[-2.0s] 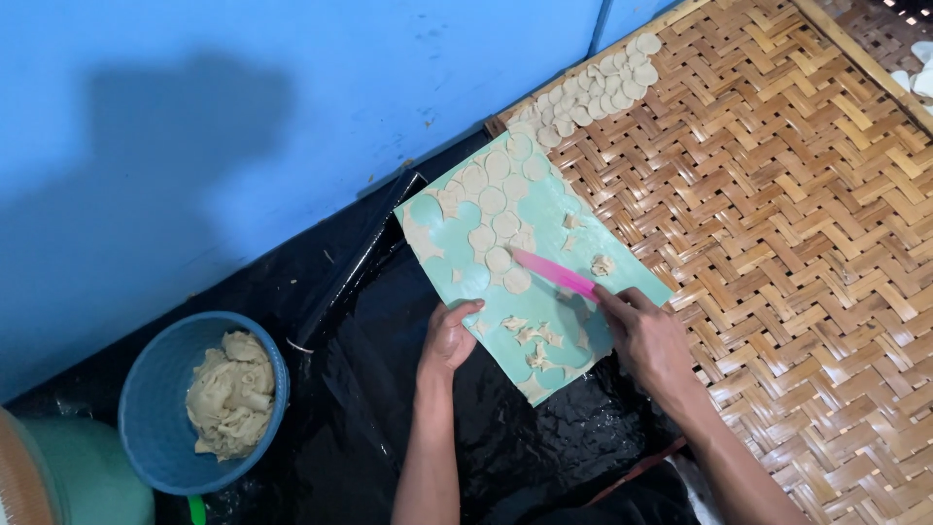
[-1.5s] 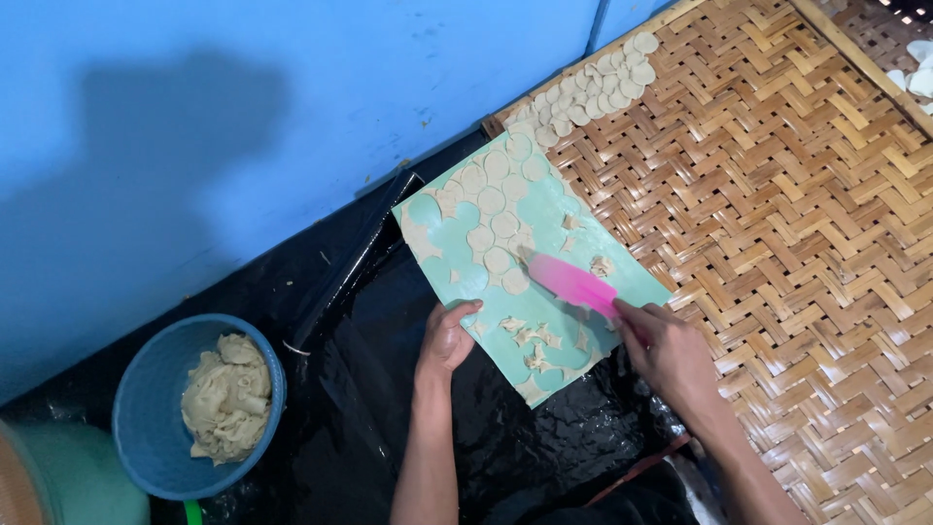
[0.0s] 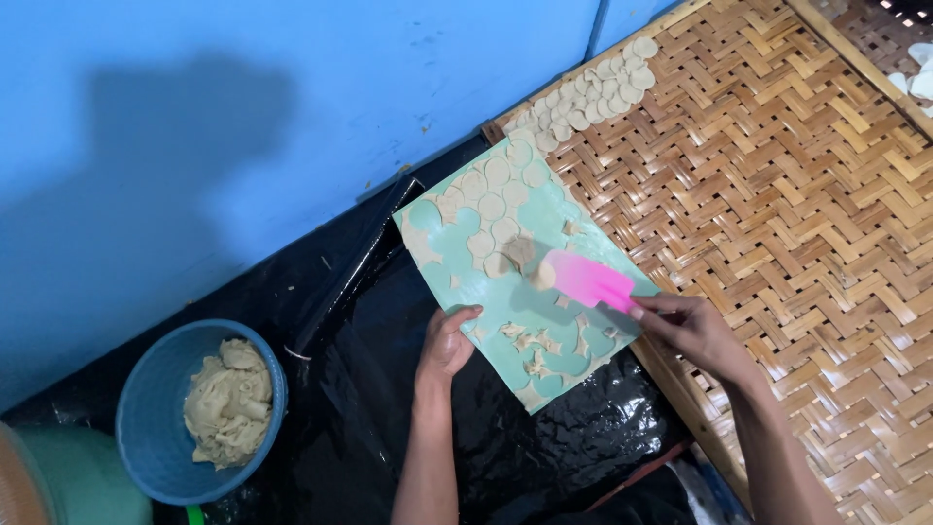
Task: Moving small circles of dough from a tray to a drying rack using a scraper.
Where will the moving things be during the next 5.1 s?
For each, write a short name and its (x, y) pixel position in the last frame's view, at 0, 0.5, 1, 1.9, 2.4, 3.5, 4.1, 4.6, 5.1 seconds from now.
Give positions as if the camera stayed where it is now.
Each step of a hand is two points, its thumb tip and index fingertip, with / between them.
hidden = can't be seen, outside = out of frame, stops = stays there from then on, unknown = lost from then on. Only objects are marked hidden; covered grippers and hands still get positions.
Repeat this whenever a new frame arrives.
pink plastic scraper: (598, 283) (617, 267) (684, 122) (683, 68) (707, 68) (557, 282) (556, 289) (556, 295) (558, 311)
small dough circle: (544, 274) (569, 251) (646, 86) (651, 47) (654, 54) stops
right hand: (640, 320)/(630, 309) (662, 303)/(654, 293) (698, 163)/(703, 149) (723, 106)/(704, 75) (716, 127)/(731, 86) (604, 320)/(590, 297) (609, 325)/(590, 298) (606, 331)/(585, 306) (612, 335)/(589, 313)

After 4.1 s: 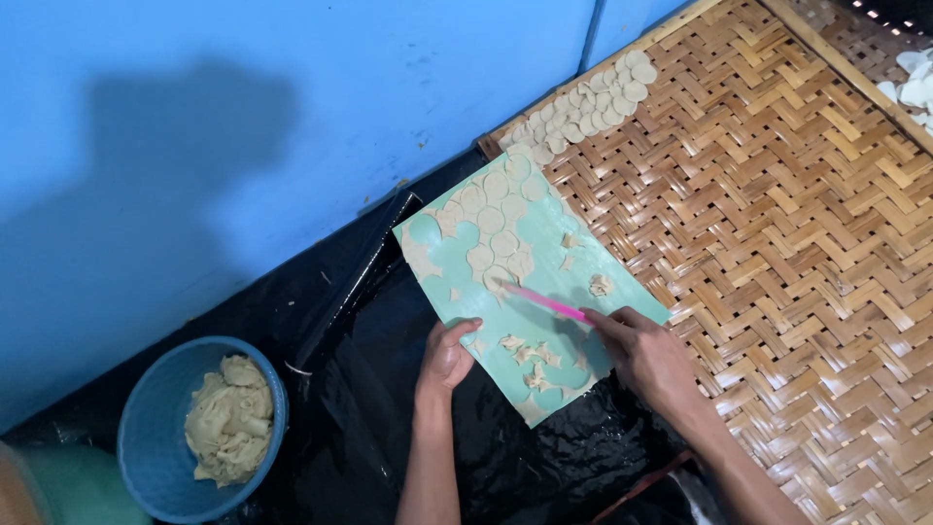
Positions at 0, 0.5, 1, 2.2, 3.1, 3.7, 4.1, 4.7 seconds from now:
pink plastic scraper: (551, 303) (551, 310) (553, 326) (545, 284) (597, 258) (678, 105) (683, 104) (649, 149)
small dough circle: (496, 277) (496, 277) (496, 277) (494, 277) (544, 238) (645, 80) (648, 86) (657, 93)
right hand: (605, 339)/(585, 312) (602, 346)/(580, 321) (608, 349)/(584, 327) (585, 321)/(577, 300) (635, 301)/(625, 287) (689, 138)/(695, 132) (681, 142)/(698, 130) (676, 202)/(672, 182)

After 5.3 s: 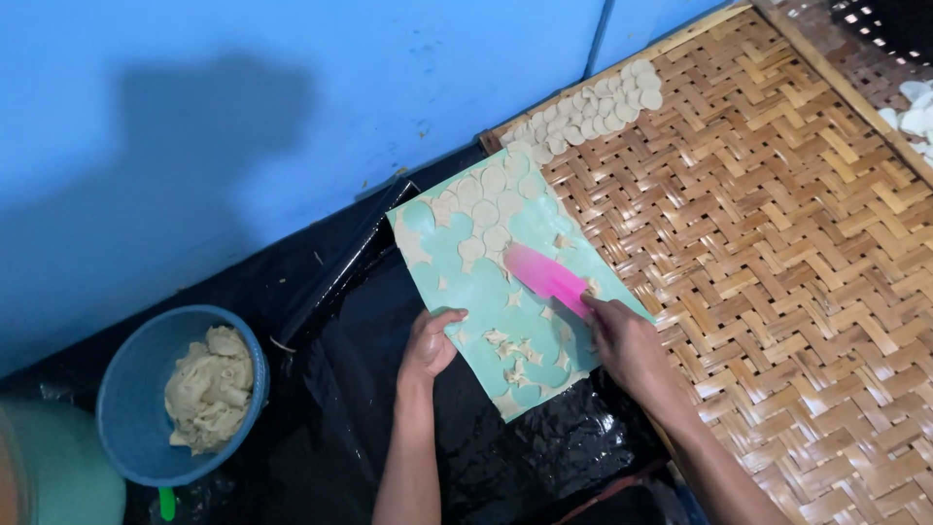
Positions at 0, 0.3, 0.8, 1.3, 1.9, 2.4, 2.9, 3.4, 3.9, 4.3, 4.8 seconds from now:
pink plastic scraper: (553, 280) (548, 284) (555, 280) (531, 289) (572, 273) (558, 262) (574, 248) (573, 270) (563, 276) (573, 279) (561, 294)
right hand: (590, 322)/(583, 300) (595, 333)/(581, 299) (593, 330)/(582, 300) (576, 333)/(562, 302) (609, 316)/(606, 296) (608, 308)/(593, 280) (610, 297)/(606, 272) (602, 308)/(604, 293) (602, 308)/(599, 295) (613, 317)/(609, 304) (599, 326)/(597, 312)

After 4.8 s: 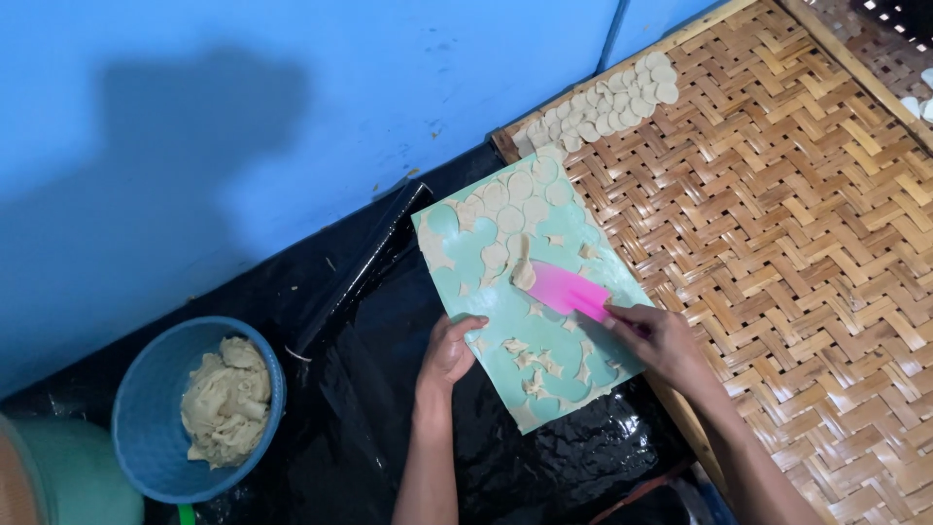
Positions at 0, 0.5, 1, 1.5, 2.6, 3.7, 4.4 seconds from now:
pink plastic scraper: (570, 292) (597, 268) (572, 267) (572, 282) (582, 271) (580, 286) (584, 291)
right hand: (610, 324)/(607, 309) (638, 311)/(636, 292) (629, 303)/(612, 278) (636, 306)/(613, 284) (620, 306)/(620, 294) (634, 315)/(626, 301) (635, 326)/(624, 308)

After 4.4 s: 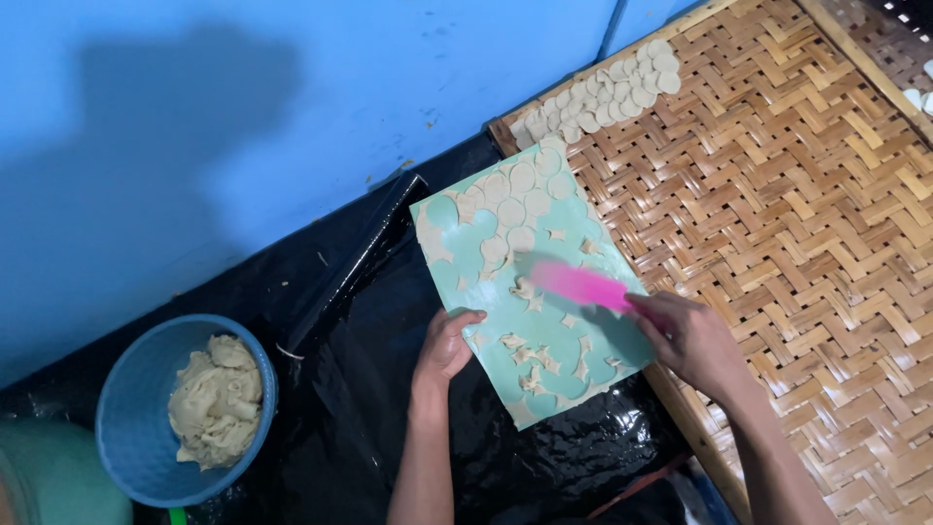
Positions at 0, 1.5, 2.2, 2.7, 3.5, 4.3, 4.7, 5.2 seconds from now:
pink plastic scraper: (585, 286) (575, 277) (577, 280) (579, 283) (583, 290) (570, 283) (557, 284) (573, 286)
small dough circle: (520, 239) (534, 250) (532, 255) (533, 259) (540, 270) (530, 271) stops
right hand: (636, 321)/(625, 304) (621, 315)/(613, 333) (620, 319)/(603, 321) (622, 321)/(605, 315) (619, 324)/(612, 321) (591, 296)/(589, 279) (550, 257)/(553, 243) (614, 291)/(615, 282)

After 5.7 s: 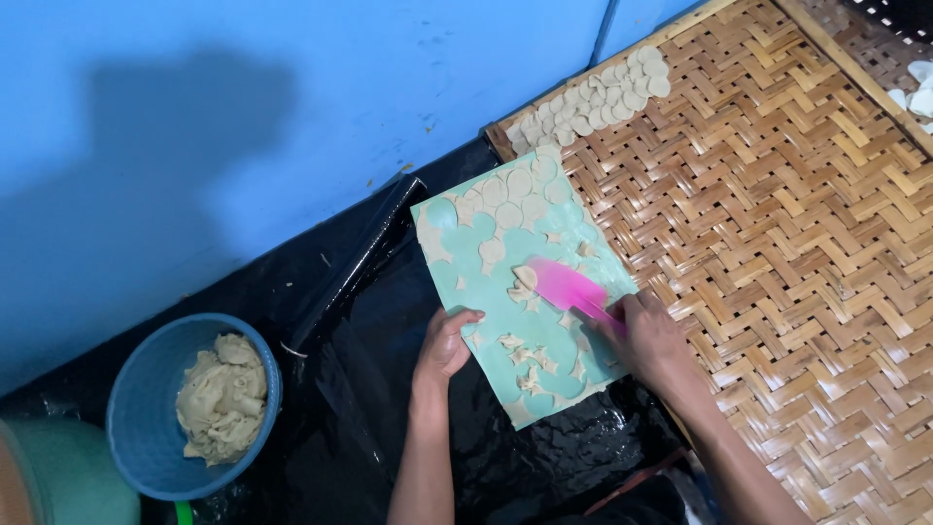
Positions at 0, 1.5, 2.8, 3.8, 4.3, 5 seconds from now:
pink plastic scraper: (570, 289) (580, 288) (682, 115) (541, 299) (538, 311) (531, 319)
small dough circle: (525, 276) (538, 272) (664, 93) (656, 98) stops
left hand: (477, 314)/(486, 298) (510, 305)/(421, 275) (484, 306)/(484, 300) stops
right hand: (598, 323)/(620, 323) (597, 318)/(605, 330) (702, 148)/(705, 130) (580, 334)/(574, 318) (576, 346)/(575, 332) (565, 354)/(564, 341)

